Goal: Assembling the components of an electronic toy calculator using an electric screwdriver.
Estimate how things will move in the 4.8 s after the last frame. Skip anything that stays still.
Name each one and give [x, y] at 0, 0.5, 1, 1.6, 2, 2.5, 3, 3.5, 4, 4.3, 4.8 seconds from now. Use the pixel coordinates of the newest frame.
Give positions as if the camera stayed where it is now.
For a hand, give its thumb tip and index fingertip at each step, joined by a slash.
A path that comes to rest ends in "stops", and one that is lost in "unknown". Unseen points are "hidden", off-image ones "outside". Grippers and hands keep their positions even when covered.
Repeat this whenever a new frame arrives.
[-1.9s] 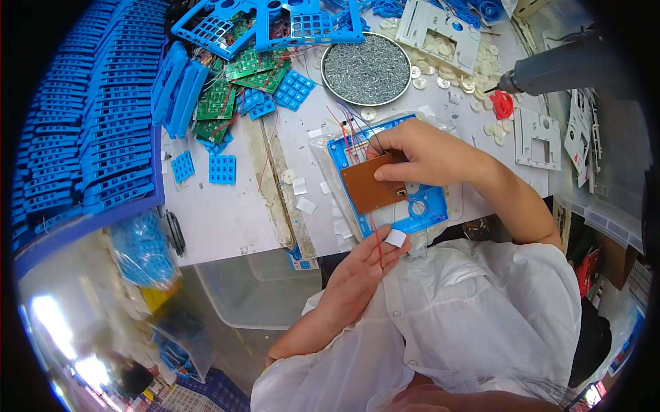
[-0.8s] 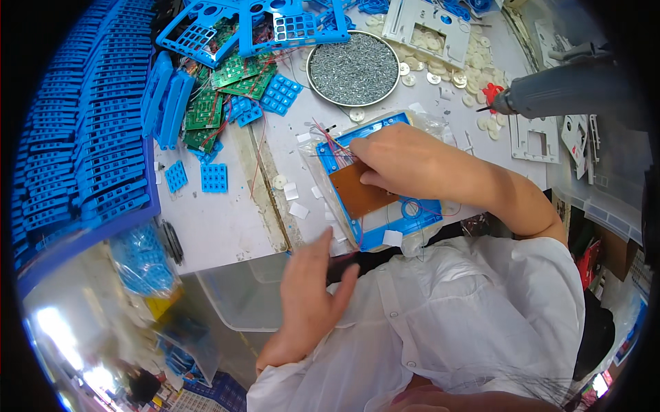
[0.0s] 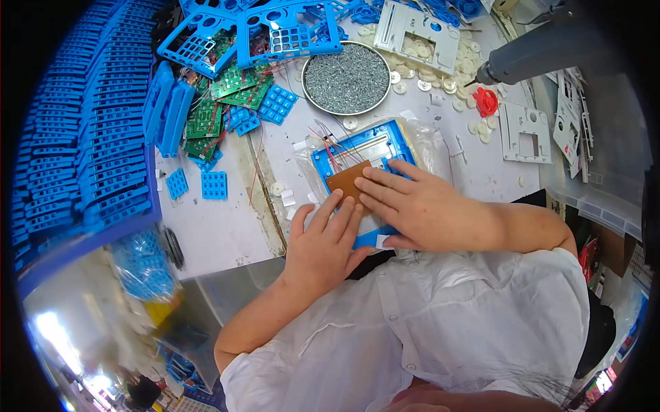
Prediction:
gray electric screwdriver: [541, 54] [541, 54] [541, 54] [541, 54] [541, 54] [541, 54] [533, 68] [533, 246] [526, 223] [484, 226] [449, 261]
left hand: [366, 251]/[359, 210] [368, 253]/[359, 211] [361, 252]/[359, 209] [355, 254]/[355, 218] [321, 101]/[319, 96] [362, 69]/[354, 68] [357, 107]/[346, 107] [379, 241]/[377, 234] [343, 234]/[337, 238] [350, 220]/[345, 223] [355, 221]/[353, 218]
right hand: [390, 243]/[369, 200] [384, 249]/[367, 198] [393, 247]/[368, 193] [376, 251]/[356, 199] [379, 246]/[355, 193] [467, 211]/[473, 137] [499, 97]/[457, 35] [472, 316]/[455, 274] [432, 276]/[424, 236] [379, 252]/[383, 223] [366, 265]/[377, 244]

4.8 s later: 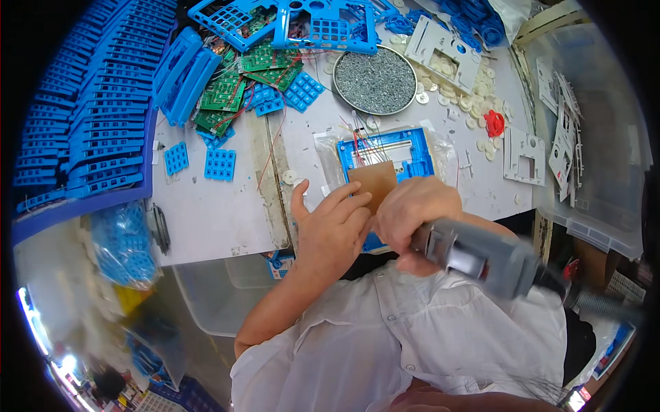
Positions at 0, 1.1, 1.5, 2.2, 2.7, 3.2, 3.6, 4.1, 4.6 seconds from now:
gray electric screwdriver: [474, 255] [511, 179] [493, 205] [547, 207] [489, 177] [452, 183] [546, 96] [560, 74] [560, 74]
copper contact tab with white backing: [400, 241] [400, 241] [400, 241] [400, 241] [400, 241] [400, 241] [397, 239] [393, 219] [392, 221]
left hand: [365, 218]/[364, 215] [361, 88]/[357, 82] [365, 68]/[357, 74] [373, 212]/[373, 208] [372, 233]/[367, 213] [379, 242]/[369, 214] [394, 249]/[388, 237] [380, 223]/[378, 218] [375, 219]/[375, 220]
right hand: [394, 257]/[406, 237] [451, 197]/[447, 177] [401, 200]/[418, 186] [479, 267]/[459, 216] [384, 212]/[388, 182] [349, 209]/[360, 190] [483, 140]/[481, 76] [399, 218]/[395, 211] [396, 215]/[396, 210]

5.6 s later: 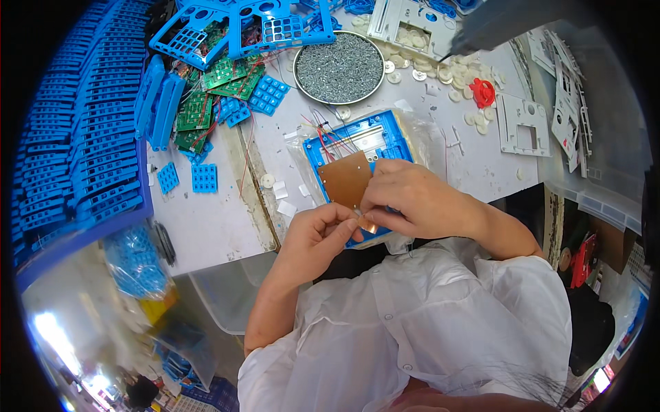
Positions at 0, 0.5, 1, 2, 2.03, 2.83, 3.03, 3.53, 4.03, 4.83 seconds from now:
left hand: [350, 220]/[359, 224] [354, 224]/[360, 227] [353, 226]/[354, 230] [369, 226]/[367, 226] [369, 227]/[366, 226] [364, 228]/[361, 225] [363, 228]/[361, 226] [361, 226]/[360, 225] [362, 229]/[360, 226] [367, 229]/[362, 230]
right hand: [374, 219]/[375, 213] [375, 221]/[375, 216] [375, 222]/[375, 217] [384, 224]/[379, 216] [384, 224]/[379, 217] [378, 231]/[376, 221] [378, 230]/[376, 219] [377, 232]/[374, 222] [377, 231]/[373, 220] [377, 227]/[374, 222]

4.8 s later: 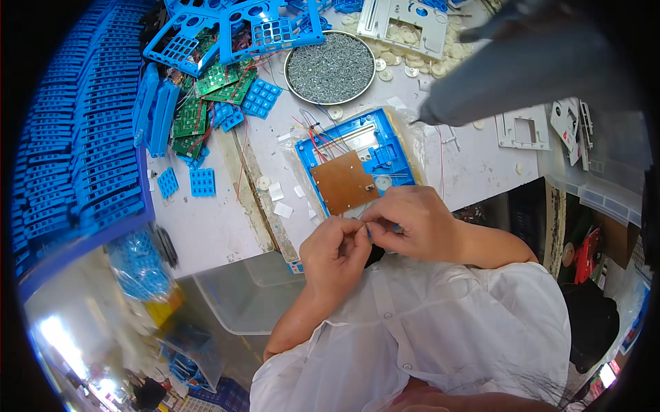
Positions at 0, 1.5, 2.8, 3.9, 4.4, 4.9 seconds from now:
copper contact tab with white backing: [366, 226] [366, 222] [380, 233] [356, 228] stops
left hand: [362, 229]/[357, 229] [362, 227]/[358, 228] [305, 225]/[303, 225] [345, 233]/[338, 234] [347, 234]/[345, 240] [348, 233]/[343, 240]
right hand: [372, 226]/[368, 221] [376, 223]/[372, 216] [401, 214]/[398, 208] [365, 231]/[373, 227] [370, 241]/[370, 231] [369, 224]/[366, 214]

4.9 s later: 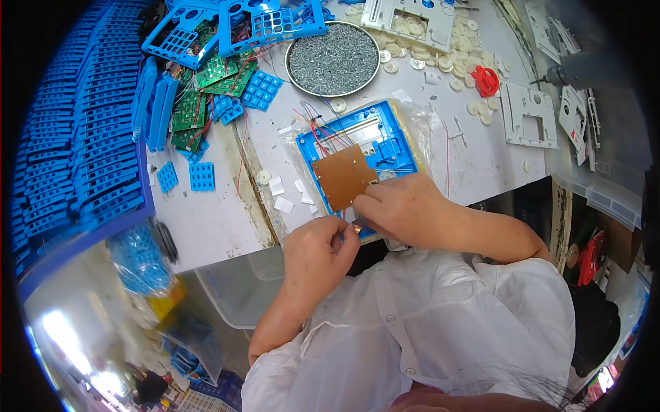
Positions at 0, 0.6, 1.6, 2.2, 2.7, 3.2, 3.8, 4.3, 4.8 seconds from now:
copper contact tab with white backing: [356, 228] [351, 210] [353, 214] [345, 212] hidden hidden hidden hidden hidden
thin red wire: hidden hidden [337, 223] [327, 221] hidden hidden [400, 217] [400, 208] [401, 200]
left hand: [350, 230]/[345, 237] [349, 217]/[343, 221] [330, 228]/[320, 230] [322, 231]/[318, 240] [332, 224]/[340, 219] [373, 224]/[379, 216] [369, 213]/[371, 201] [389, 199]/[394, 190] [390, 222]/[400, 204]
right hand: [371, 221]/[369, 211] [372, 215]/[368, 204] [382, 242]/[370, 217] [375, 251]/[345, 217] [377, 246]/[352, 216] [386, 222]/[376, 206] [399, 219]/[396, 213] [391, 262]/[381, 253] [420, 224]/[418, 218]

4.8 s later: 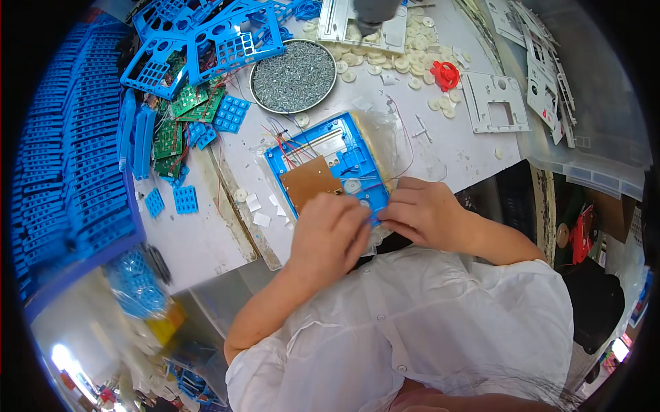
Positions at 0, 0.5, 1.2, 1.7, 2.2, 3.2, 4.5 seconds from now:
thin red wire: [370, 203] [369, 195] [375, 194] [367, 206] [356, 220] stops
left hand: [362, 225]/[367, 207] [364, 235]/[369, 219] [361, 241]/[384, 223] [365, 242]/[384, 220] [347, 222]/[354, 207] [320, 219]/[329, 189] [319, 169]/[322, 164]
right hand: [392, 223]/[389, 218] [395, 231]/[394, 228] [393, 222]/[385, 214] [395, 214]/[397, 203] [313, 154]/[323, 143] [308, 131]/[305, 125] [353, 170]/[347, 162]

